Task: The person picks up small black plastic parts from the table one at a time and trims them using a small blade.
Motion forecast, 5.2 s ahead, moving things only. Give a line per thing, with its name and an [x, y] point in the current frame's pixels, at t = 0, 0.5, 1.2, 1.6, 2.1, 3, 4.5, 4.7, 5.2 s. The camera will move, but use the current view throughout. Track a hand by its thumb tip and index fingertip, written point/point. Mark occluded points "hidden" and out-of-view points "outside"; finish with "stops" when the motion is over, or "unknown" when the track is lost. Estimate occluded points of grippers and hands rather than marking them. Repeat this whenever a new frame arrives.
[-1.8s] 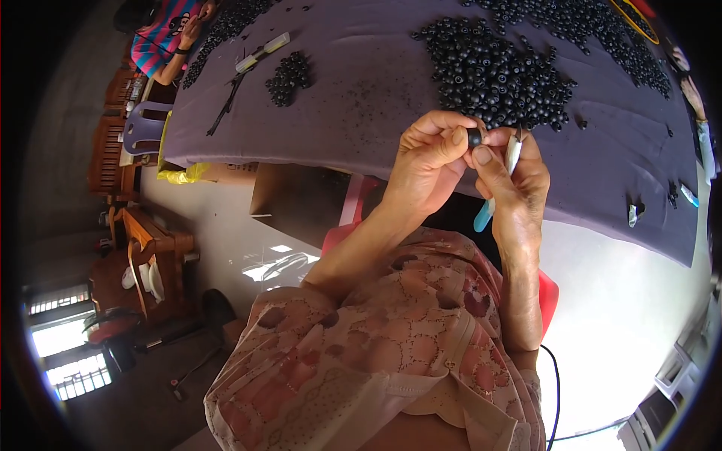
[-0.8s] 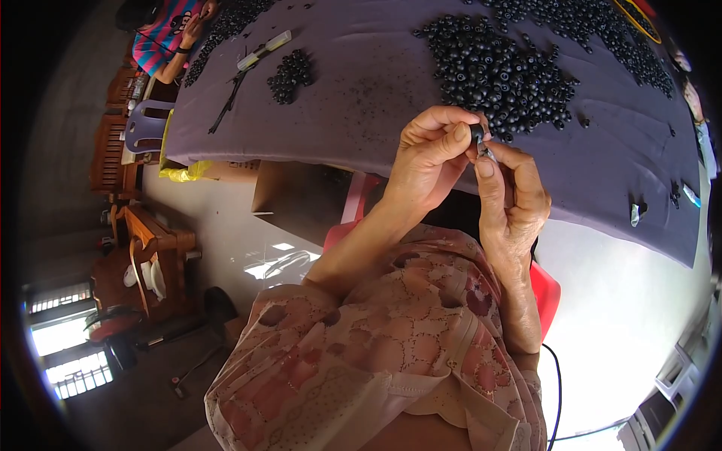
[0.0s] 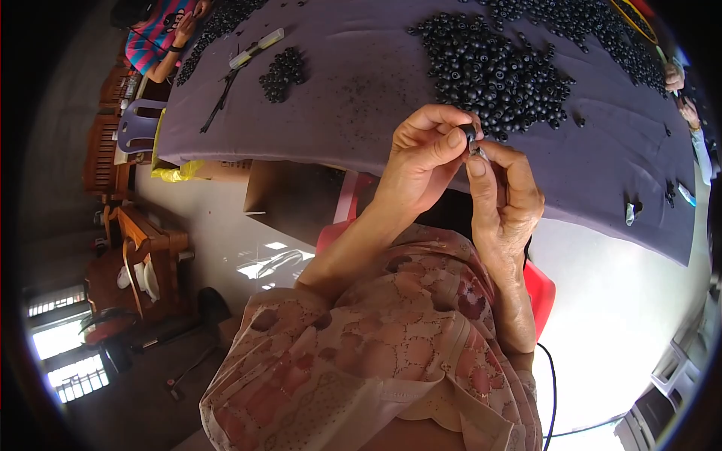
small blade with white-wrapped blue handle: [479, 153] [479, 152] [479, 151] [482, 152] [502, 151] [483, 165] [501, 160] [499, 162] [494, 163]
left hand: [455, 136]/[463, 120] [459, 138]/[462, 120] [459, 137]/[460, 118] [458, 138]/[461, 120] [466, 137]/[473, 123] [357, 53]/[361, 44] [477, 130]/[484, 112] [479, 135]/[485, 117] [474, 140]/[479, 123]
right hand: [479, 161]/[481, 150] [474, 160]/[482, 150] [470, 157]/[481, 151] [475, 154]/[482, 148] [488, 128]/[491, 136] [471, 138]/[471, 133] [490, 166]/[499, 149] [494, 169]/[499, 150] [490, 169]/[493, 153]

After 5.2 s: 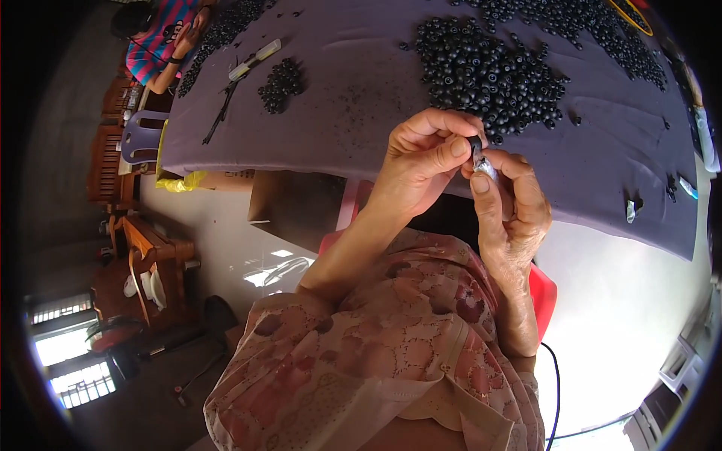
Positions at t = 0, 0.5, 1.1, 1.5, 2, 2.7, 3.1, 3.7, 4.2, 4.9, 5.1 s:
small blade with white-wrapped blue handle: [485, 168] [480, 168] [473, 175] [474, 179] [476, 170] [477, 176] [476, 176] [470, 172] [468, 173] [467, 168] [476, 163]
small black plastic part: [474, 144] [466, 145] [454, 152] [455, 153] [455, 148] [457, 149] [457, 149] [451, 146] stops
left hand: [463, 146]/[467, 129] [455, 149]/[455, 133] [455, 164]/[436, 137] [459, 168]/[436, 143] [460, 164]/[436, 142] [458, 162]/[436, 138] [460, 162]/[437, 138] [458, 159]/[431, 141] [451, 159]/[424, 146] [452, 154]/[425, 145] [447, 153]/[425, 139]
right hand: [481, 174]/[484, 158] [476, 174]/[477, 159] [465, 179]/[471, 164] [462, 182]/[471, 168] [467, 174]/[470, 160] [469, 178]/[473, 163] [468, 178]/[471, 163] [462, 177]/[469, 162] [459, 178]/[467, 162] [465, 172]/[465, 158] [474, 169]/[474, 154]

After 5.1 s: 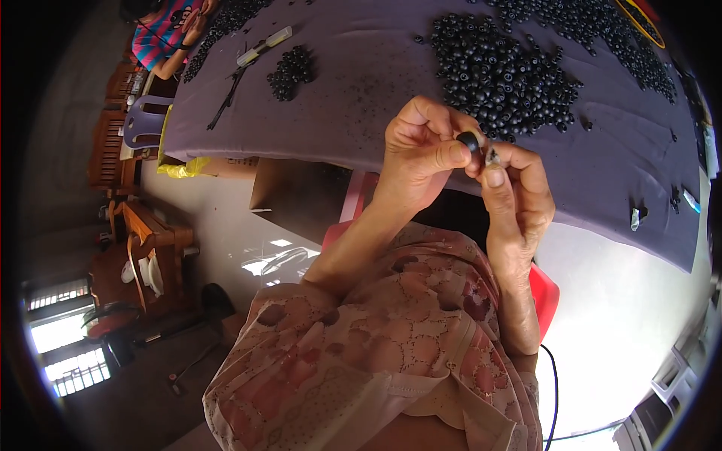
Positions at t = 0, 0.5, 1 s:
small blade with white-wrapped blue handle: [493, 160] [530, 182] [520, 193]
small black plastic part: [467, 142] [484, 162] [482, 155]
left hand: [465, 148]/[442, 133] [478, 173]/[466, 149] [475, 157]/[468, 139]
right hand: [490, 166]/[491, 151] [494, 168]/[497, 154] [507, 164]/[504, 154]

